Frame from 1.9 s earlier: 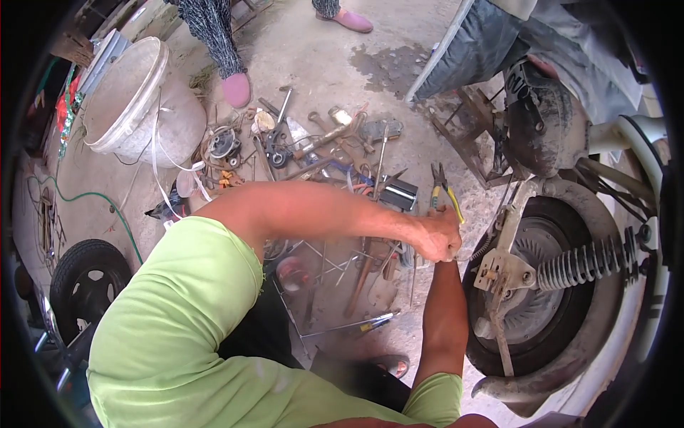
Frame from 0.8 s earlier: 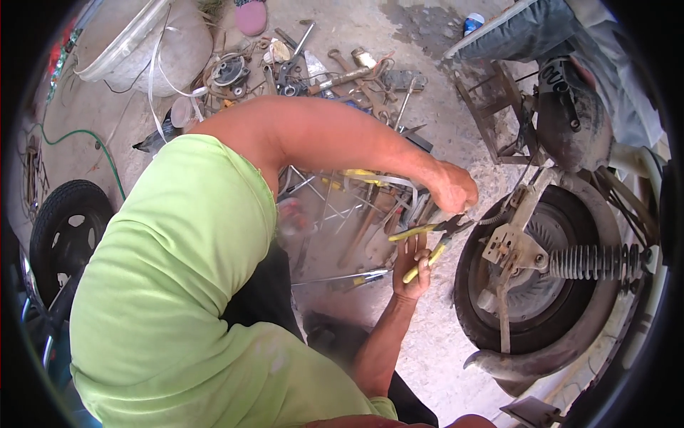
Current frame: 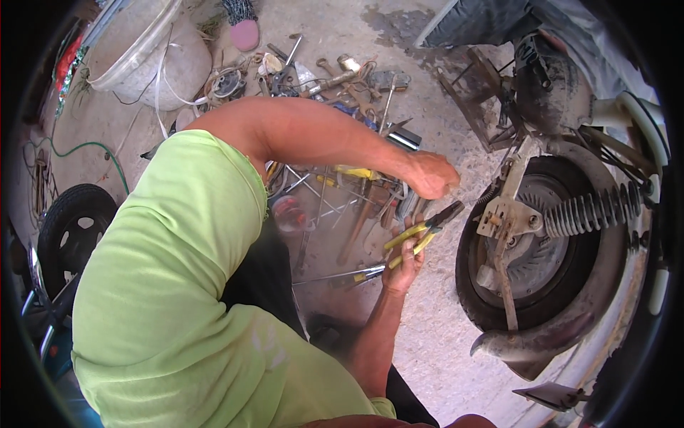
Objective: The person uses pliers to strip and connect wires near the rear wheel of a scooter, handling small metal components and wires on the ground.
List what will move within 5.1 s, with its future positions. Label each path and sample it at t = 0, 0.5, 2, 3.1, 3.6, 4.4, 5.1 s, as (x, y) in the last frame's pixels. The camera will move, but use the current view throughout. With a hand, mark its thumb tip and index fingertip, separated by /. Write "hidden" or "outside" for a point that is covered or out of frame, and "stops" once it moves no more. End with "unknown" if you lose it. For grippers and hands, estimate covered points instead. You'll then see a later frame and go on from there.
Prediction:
yellow and green handled pliers: (430, 228) (435, 228) (454, 253) (452, 254) (455, 253) (457, 249) (451, 239)
thin wire cable with coil spring: (482, 195) (479, 197) (478, 203) (494, 203) (494, 187) hidden hidden
left hand: (441, 191)/(440, 190) (437, 200)/(436, 197) (492, 184)/(489, 194) (471, 180)/(463, 184) (510, 167)/(494, 178) (523, 191)/(515, 180) (523, 196)/(517, 185)
right hand: (407, 242)/(421, 223) (415, 237)/(419, 225) (431, 267)/(431, 257) (426, 268)/(431, 259) (430, 271)/(431, 261) (431, 260)/(430, 250) (428, 250)/(427, 240)

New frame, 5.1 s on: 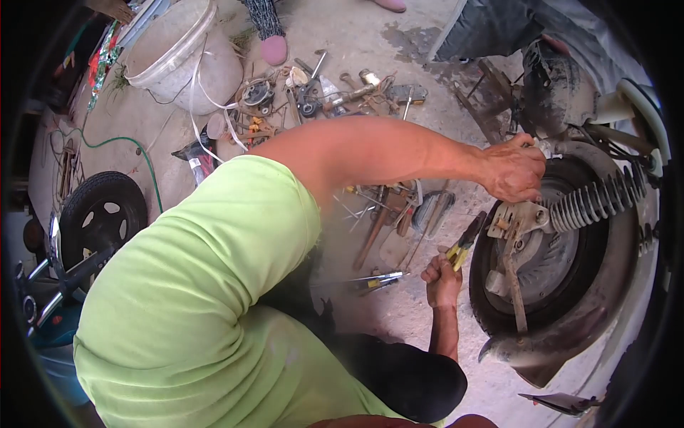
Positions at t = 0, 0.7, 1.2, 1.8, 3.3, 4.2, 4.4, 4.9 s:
yellow and green handled pliers: (463, 245) (465, 266) (463, 258) (462, 259) (453, 249) (447, 245) stops
left hand: (533, 200)/(528, 190) (532, 203)/(524, 194) (528, 199)/(528, 190) (489, 220)/(533, 197) (486, 226)/(525, 186) stops
right hand: (441, 258)/(441, 249) (441, 274)/(444, 266) (438, 274)/(440, 266) (440, 271)/(444, 263) (432, 261)/(438, 252) (486, 277)/(475, 260) (491, 277)/(478, 259) (495, 267)/(477, 254)

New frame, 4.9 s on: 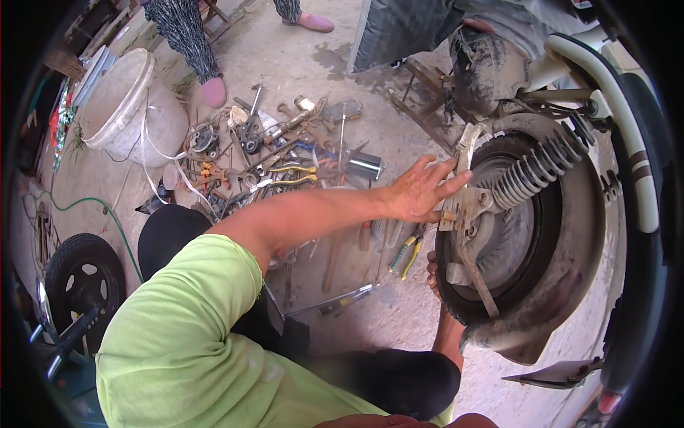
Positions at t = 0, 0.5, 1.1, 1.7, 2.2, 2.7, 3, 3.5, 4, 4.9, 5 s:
left hand: (441, 218)/(469, 172) (444, 219)/(470, 173) (440, 219)/(468, 171) (437, 219)/(467, 171) (435, 216)/(465, 170) (434, 215)/(467, 170) (435, 219)/(464, 169) (438, 213)/(445, 209) (444, 214)/(449, 217) (433, 217)/(435, 218) (431, 216)/(433, 217)
right hand: (461, 256)/(439, 249) (456, 258)/(435, 255) (450, 257)/(430, 258) (463, 256)/(437, 243) (466, 258)/(439, 244) (465, 256)/(439, 243) (462, 255)/(440, 240) (435, 260)/(423, 248) (394, 264)/(415, 245) (401, 280)/(419, 258) (401, 280)/(419, 258)

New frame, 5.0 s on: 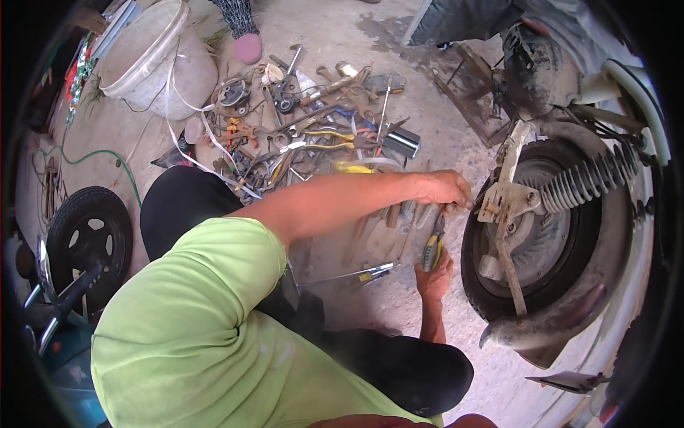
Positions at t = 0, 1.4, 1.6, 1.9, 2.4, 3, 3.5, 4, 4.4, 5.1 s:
yellow and green handled pliers: (435, 240) (417, 259) (417, 263) (415, 261) (412, 263) (426, 267) (462, 226) (464, 231) (466, 208) (469, 209)
thin wire cable with coil spring: (474, 203) (486, 197) (486, 194) (487, 196) (488, 192) (477, 205) (488, 188) (488, 187) (487, 175) (492, 174)
left hand: (467, 206)/(469, 208) (489, 200)/(492, 202) (493, 193)/(495, 196) (496, 193)/(485, 195) (496, 192)/(496, 200) (412, 234)/(414, 232) (455, 184)/(449, 182) (461, 182)/(456, 182) (481, 154)/(475, 156) (467, 146)/(461, 145)
right hand: (422, 265)/(444, 246) (410, 282)/(411, 263) (409, 285)/(411, 267) (406, 284)/(409, 266) (403, 285)/(406, 266) (411, 287)/(422, 268) (443, 243)/(464, 224) (446, 247)/(458, 226) (450, 219)/(451, 208) (448, 220)/(448, 209)

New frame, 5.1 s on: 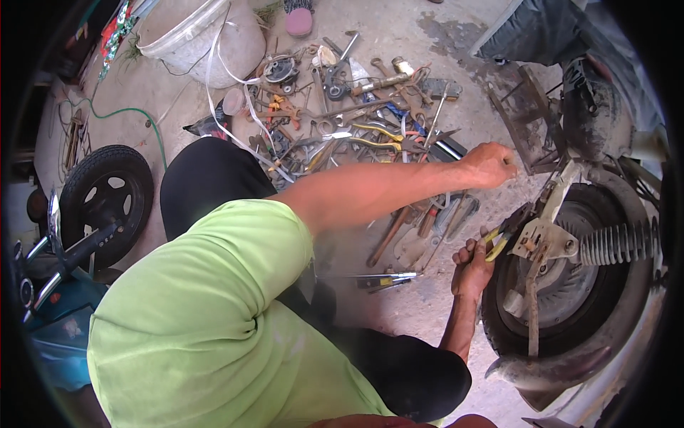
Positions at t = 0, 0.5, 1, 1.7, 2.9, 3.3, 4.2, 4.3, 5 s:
yellow and green handled pliers: (502, 234) (496, 243) (484, 248) (512, 221) (488, 224) (494, 223) (491, 235) (490, 236) (487, 239)
thin wire cable with coil spring: (533, 205) (528, 212) (524, 218) (530, 218) (528, 195) stops
left hand: (514, 171)/(508, 168) (508, 183)/(499, 177) (494, 251)/(487, 254) (500, 226)/(495, 220) (503, 232)/(491, 231) (511, 225)/(499, 231) (517, 241)/(503, 249) (515, 240)/(500, 242) (509, 239)/(498, 241)
right hand: (480, 241)/(481, 229) (470, 250)/(474, 239) (478, 252)/(462, 246) (421, 317)/(417, 304) (487, 220)/(472, 206) (493, 221)/(485, 206) (505, 233)/(491, 221) (504, 235)/(491, 225) (479, 236)/(476, 228)

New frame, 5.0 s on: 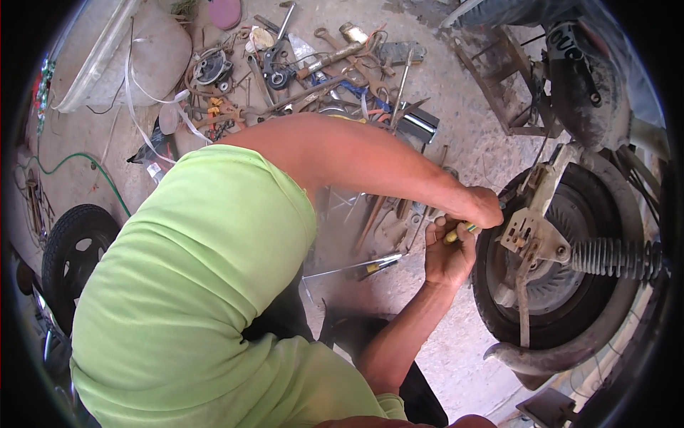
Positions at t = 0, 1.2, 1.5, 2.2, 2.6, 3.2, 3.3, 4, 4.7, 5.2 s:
yellow and green handled pliers: (472, 223) (450, 199) (451, 191) (437, 189) (418, 199) stops
left hand: (495, 220)/(483, 219) (466, 213)/(456, 210) (467, 205)/(459, 201) (488, 150)/(478, 134) (515, 182)/(513, 187) (514, 178)/(511, 182) (517, 181)/(514, 186) (520, 186)/(515, 190) (517, 184)/(513, 183) (515, 181)/(514, 183)
right hand: (465, 224)/(460, 213) (433, 207)/(445, 195) (431, 197)/(441, 194) (432, 207)/(430, 211) (417, 211)/(410, 214) (414, 208)/(410, 212) (414, 208)/(410, 212) (413, 207)/(409, 210) stops

